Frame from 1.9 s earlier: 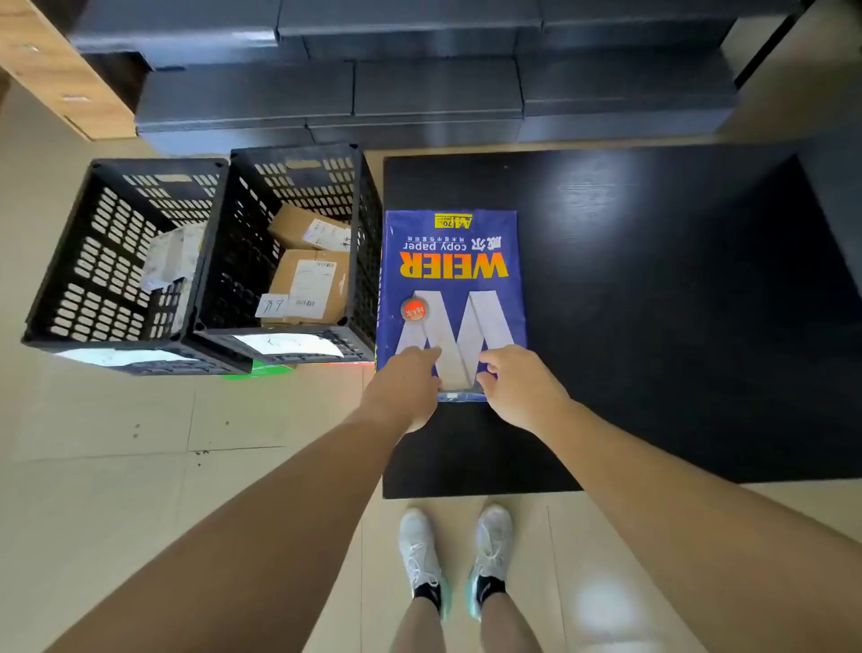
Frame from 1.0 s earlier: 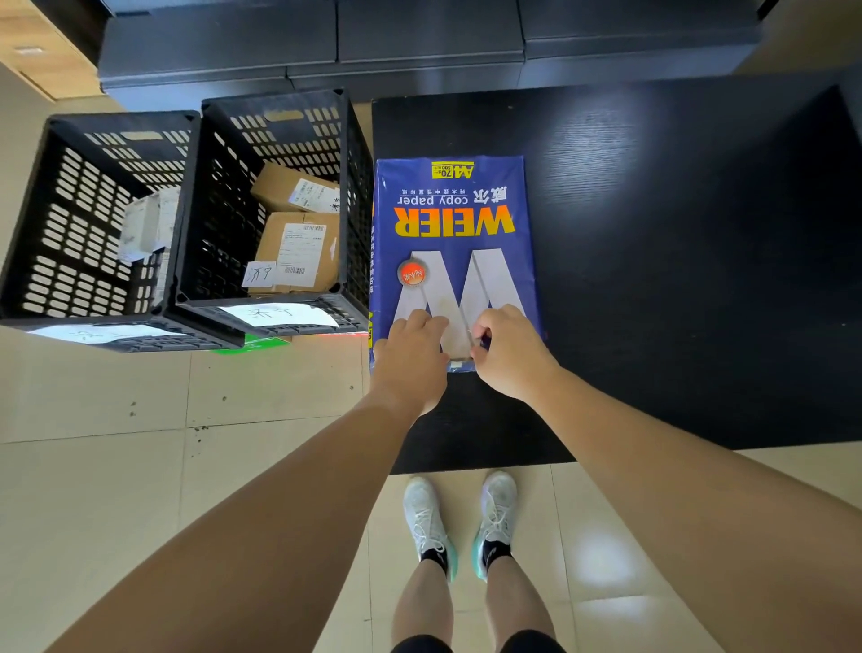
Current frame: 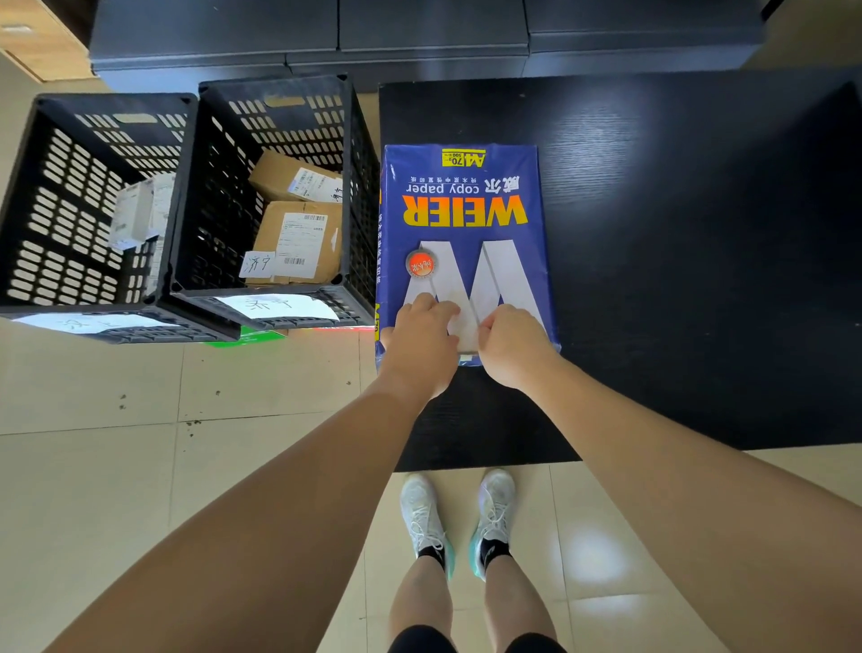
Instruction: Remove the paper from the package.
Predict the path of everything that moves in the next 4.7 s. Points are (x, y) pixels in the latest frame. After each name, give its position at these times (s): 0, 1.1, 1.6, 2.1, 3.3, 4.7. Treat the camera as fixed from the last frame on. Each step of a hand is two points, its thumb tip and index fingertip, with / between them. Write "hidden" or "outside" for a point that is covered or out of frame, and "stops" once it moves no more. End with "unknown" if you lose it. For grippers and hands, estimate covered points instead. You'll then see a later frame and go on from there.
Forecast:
left hand: (448, 331)/(455, 306) (451, 357)/(455, 371) (472, 400)/(462, 405) (470, 370)/(454, 367) (458, 317)/(461, 338) (460, 320)/(458, 336)
right hand: (482, 339)/(487, 330) (494, 359)/(490, 358) (487, 398)/(486, 394) (479, 390)/(493, 381) (558, 358)/(554, 356) (548, 352)/(548, 349)

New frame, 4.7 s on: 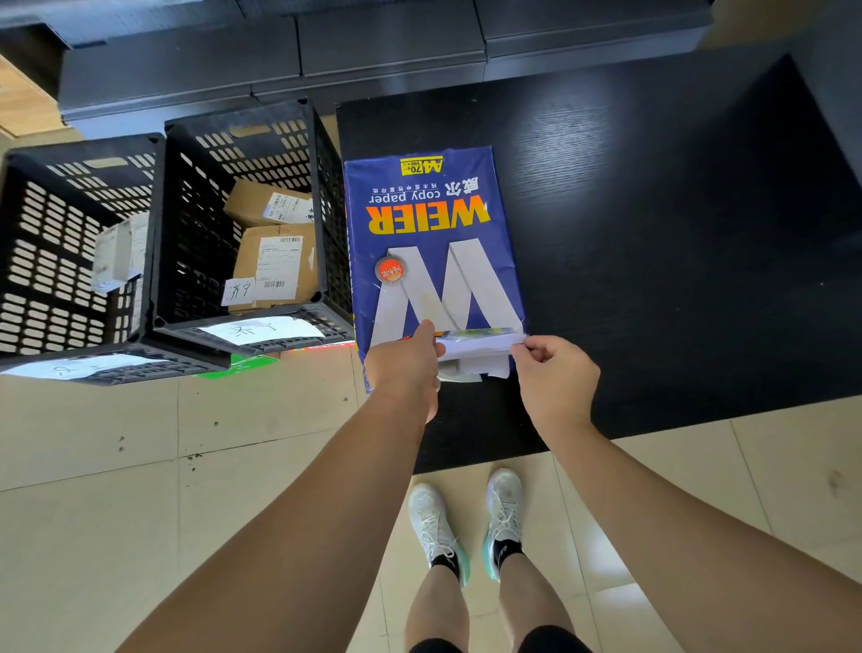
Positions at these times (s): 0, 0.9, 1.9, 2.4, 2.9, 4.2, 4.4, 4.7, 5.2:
stack of white paper sheets: (478, 346) (476, 347) (473, 348) (477, 347) (476, 355) (466, 363) (459, 378) (455, 390) (465, 405)
left hand: (432, 323)/(432, 338) (431, 322)/(432, 339) (432, 323)/(434, 341) (431, 325)/(435, 341) (432, 333)/(438, 350) (423, 346)/(431, 356) (402, 384)/(403, 385) (406, 397)/(404, 414) (420, 434)/(426, 441)
right hand: (522, 344)/(522, 341) (516, 341)/(524, 339) (504, 337)/(517, 335) (504, 346)/(522, 336) (518, 348)/(524, 348) (516, 353)/(515, 355) (526, 375)/(521, 378) (521, 385)/(517, 393) (545, 419)/(535, 416)

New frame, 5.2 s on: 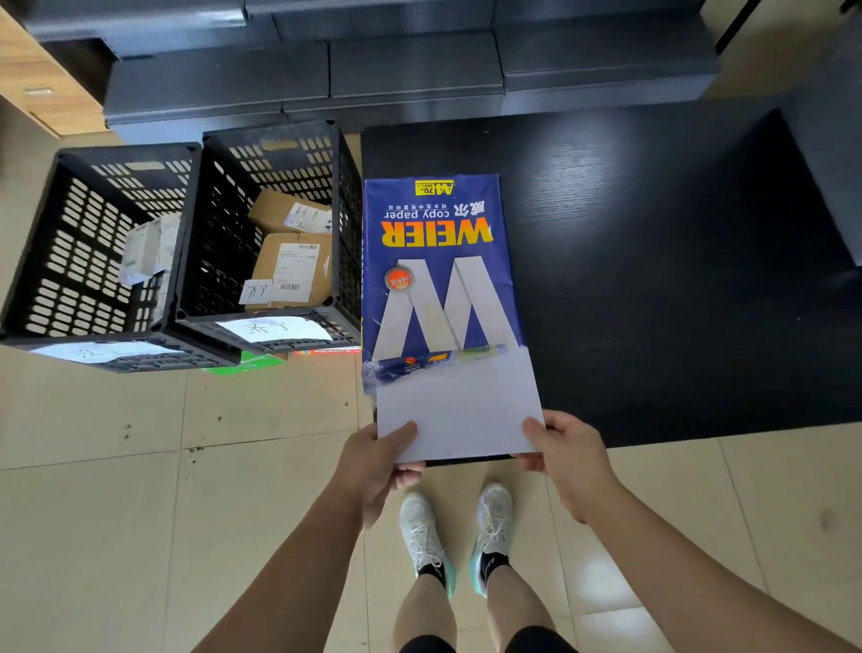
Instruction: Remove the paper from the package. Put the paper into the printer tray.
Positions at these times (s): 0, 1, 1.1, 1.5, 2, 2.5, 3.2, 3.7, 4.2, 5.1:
stack of white paper sheets: (458, 407) (533, 570) (568, 595) outside outside outside outside outside outside outside
left hand: (415, 430)/(420, 437) outside outside outside outside outside outside outside outside outside
right hand: (530, 425)/(521, 421) outside outside outside outside outside outside outside outside outside

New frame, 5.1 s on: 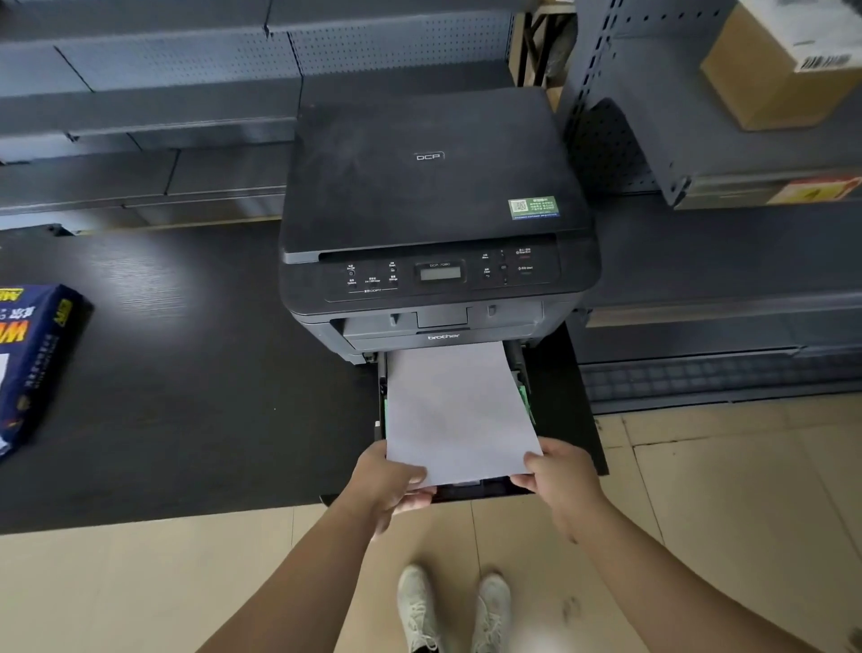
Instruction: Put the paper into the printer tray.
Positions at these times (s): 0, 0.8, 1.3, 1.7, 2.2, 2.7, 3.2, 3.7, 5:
left hand: (421, 480)/(424, 455) (414, 437)/(398, 419) (401, 444)/(393, 415) (404, 450)/(395, 423) (387, 425)/(381, 412) (389, 430)/(391, 434) (387, 432)/(396, 431) (380, 433)/(393, 438) (384, 434)/(386, 426)
right hand: (531, 464)/(515, 450) (521, 437)/(517, 423) (519, 448)/(519, 424) (527, 441)/(531, 429) (519, 413)/(530, 415) (526, 418)/(528, 422) (521, 418)/(525, 418) (523, 416)/(527, 424) (522, 416)/(525, 415)

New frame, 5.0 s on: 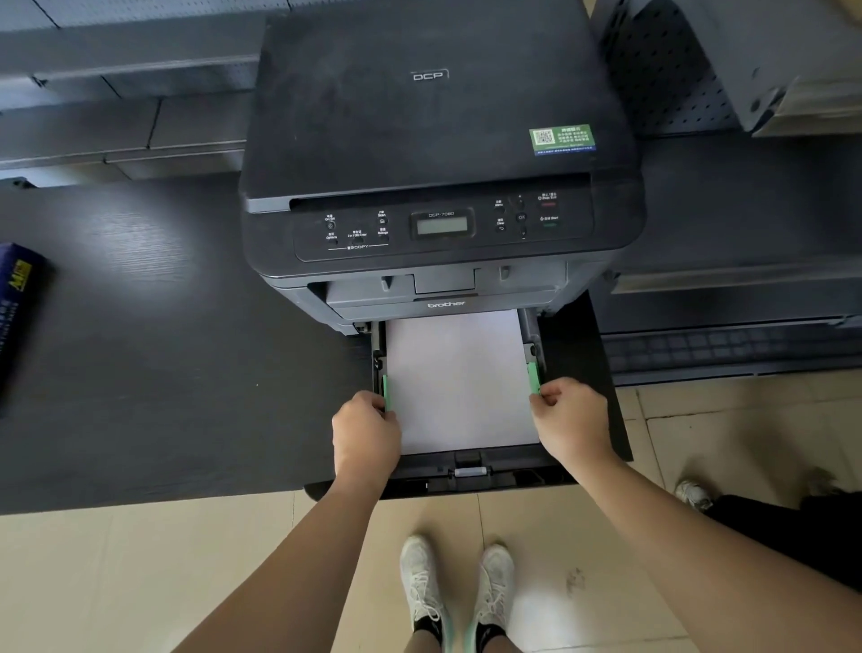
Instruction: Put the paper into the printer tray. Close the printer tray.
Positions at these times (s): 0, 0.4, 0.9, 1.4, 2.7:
black printer paper tray with green guides: (462, 411) (462, 411) (462, 411) (461, 397) (447, 324)
left hand: (378, 415)/(381, 405) (380, 411)/(374, 400) (370, 524)/(300, 442) (359, 477)/(320, 452) (355, 329)/(338, 323)
right hand: (536, 396)/(539, 393) (537, 398)/(551, 386) (581, 505)/(600, 424) (575, 465)/(581, 433) (546, 312)/(552, 307)

